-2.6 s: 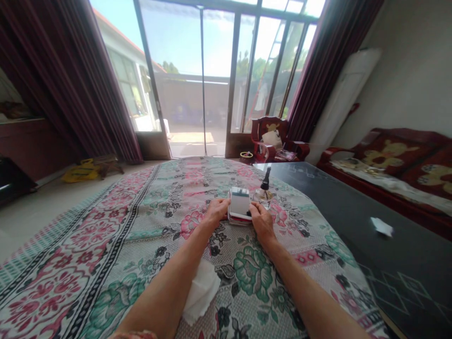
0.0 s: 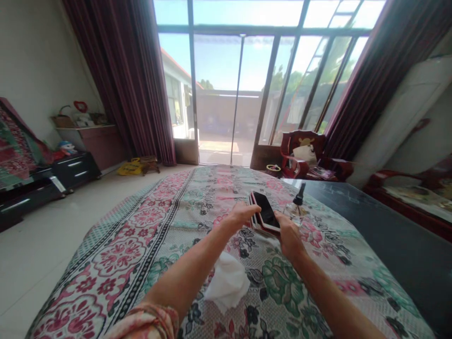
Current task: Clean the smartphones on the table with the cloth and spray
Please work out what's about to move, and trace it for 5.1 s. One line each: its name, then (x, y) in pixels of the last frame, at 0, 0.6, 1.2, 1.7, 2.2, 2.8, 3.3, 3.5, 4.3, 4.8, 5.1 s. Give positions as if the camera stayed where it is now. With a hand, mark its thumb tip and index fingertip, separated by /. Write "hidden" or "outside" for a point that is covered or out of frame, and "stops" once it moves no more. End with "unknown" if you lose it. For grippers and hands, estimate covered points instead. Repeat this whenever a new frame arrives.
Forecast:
stack of smartphones: (264, 212) (194, 222) (138, 229) (140, 226) (140, 225) (140, 226) (136, 228) (137, 227) (137, 226) (132, 226) (131, 227)
left hand: (261, 209)/(261, 213) (184, 222)/(186, 225) (125, 228)/(128, 231) (129, 224)/(135, 228) (130, 222)/(136, 225) (125, 219)/(130, 218) (122, 218)/(128, 216) (124, 218)/(129, 216) (126, 220)/(127, 214) (118, 228)/(115, 217) (172, 230)/(176, 218)
right hand: (278, 212)/(269, 211) (197, 226)/(194, 224) (141, 234)/(137, 229) (140, 236)/(139, 224) (137, 238)/(139, 224) (138, 240)/(139, 226) (135, 241)/(138, 225) (134, 242)/(137, 225) (136, 244)/(138, 225) (141, 244)/(142, 230) (209, 245)/(209, 249)

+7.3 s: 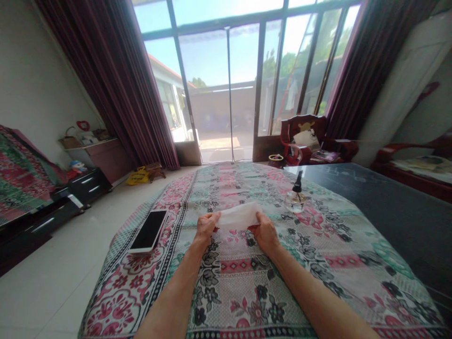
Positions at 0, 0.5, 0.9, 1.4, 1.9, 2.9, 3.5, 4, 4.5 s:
white cloth: (237, 217) (236, 218) (244, 221) (240, 226) (238, 213) (244, 217) (236, 184) (240, 230) (244, 268)
left hand: (220, 212)/(218, 218) (214, 210)/(218, 215) (226, 220)/(225, 216) (227, 222)/(229, 212) (214, 218)/(208, 208) (213, 204)/(215, 207) (207, 172)/(209, 175) (211, 252)/(209, 258) (194, 281)/(202, 275)
right hand: (256, 212)/(251, 212) (251, 217)/(248, 220) (261, 227)/(260, 230) (245, 219)/(244, 224) (265, 222)/(260, 226) (266, 205)/(268, 211) (267, 172)/(265, 179) (280, 229)/(279, 233) (302, 278)/(293, 274)

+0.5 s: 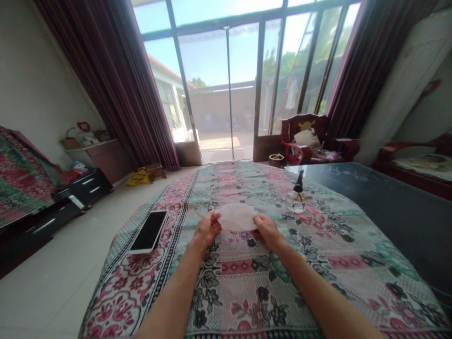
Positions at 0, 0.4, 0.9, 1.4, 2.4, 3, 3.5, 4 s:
white cloth: (237, 218) (245, 221) (241, 226) (239, 212) (244, 216) (237, 184) (241, 230) (244, 268)
left hand: (215, 210)/(219, 215) (227, 220)/(226, 216) (228, 223)/(230, 212) (215, 218)/(209, 208) (213, 204)/(215, 207) (208, 172)/(209, 174) (212, 253)/(210, 259) (195, 282)/(202, 276)
right hand: (252, 216)/(248, 220) (262, 227)/(261, 230) (246, 219)/(245, 224) (266, 222)/(261, 226) (267, 205)/(269, 210) (268, 172)/(266, 179) (282, 229)/(280, 233) (304, 279)/(295, 275)

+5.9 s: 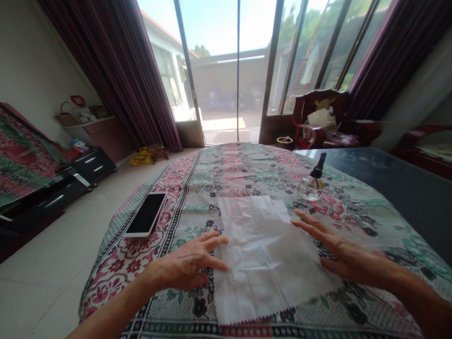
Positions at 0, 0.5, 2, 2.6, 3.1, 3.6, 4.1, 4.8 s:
white cloth: (265, 255) (260, 256) (273, 254) (263, 222) (260, 221) (265, 223) (263, 234) (260, 230)
left hand: (202, 276)/(229, 270) (221, 279)/(218, 285) (215, 250)/(221, 252) (223, 210)/(221, 209) (222, 207)/(222, 206) (220, 226)/(228, 210) (218, 239)/(229, 233) (217, 247)/(229, 245)
right hand: (323, 256)/(295, 224) (302, 257)/(277, 235) (287, 233)/(283, 240) (313, 221)/(291, 214) (300, 224)/(293, 214) unknown

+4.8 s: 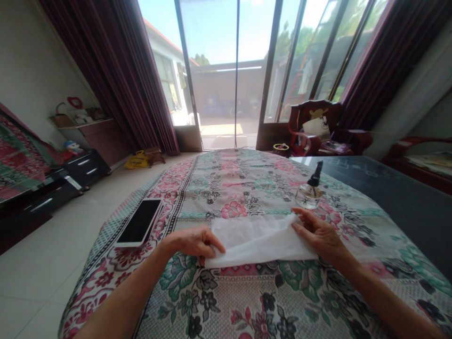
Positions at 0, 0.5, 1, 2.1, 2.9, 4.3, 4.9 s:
white cloth: (258, 240) (258, 238) (257, 239) (260, 241) (227, 248) (224, 246) (226, 242)
left hand: (214, 258)/(226, 255) (211, 259)/(225, 256) (209, 234)/(213, 234) (254, 272)/(255, 239) (222, 215)/(227, 220) (221, 228)/(224, 207) (215, 222)/(217, 204)
right hand: (293, 224)/(292, 211) (292, 225)/(290, 213) (297, 228)/(300, 230) (292, 233)/(299, 236) (218, 230)/(224, 235) (227, 237)/(219, 237) (225, 255)/(215, 246)

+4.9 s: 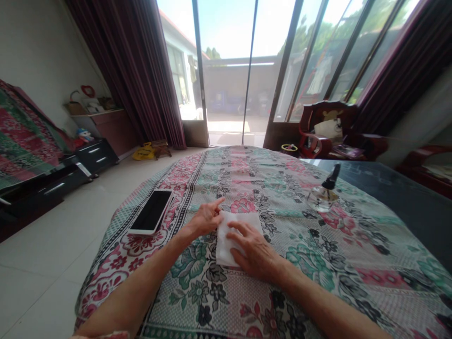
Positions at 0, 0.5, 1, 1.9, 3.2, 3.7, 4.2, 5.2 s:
white cloth: (237, 237) (240, 241) (243, 241) (240, 225) (242, 202) (242, 201) (243, 199) (242, 195)
clear spray bottle with black nozzle: (325, 193) (325, 193) (325, 193) (325, 193) (326, 192) (297, 209) (296, 213) (284, 252)
left hand: (225, 217)/(227, 199) (245, 248)/(242, 215) (244, 267)/(247, 223) (226, 212)/(225, 198) (235, 196)/(238, 193) (234, 194)/(239, 193) (233, 192)/(240, 190) (233, 189)/(240, 186)
right hand: (236, 250)/(226, 240) (247, 244)/(234, 224) (249, 246)/(248, 219) (257, 215)/(254, 217) (322, 181)/(323, 178) (296, 194)/(299, 189) (288, 201)/(292, 184) (268, 226)/(262, 227)

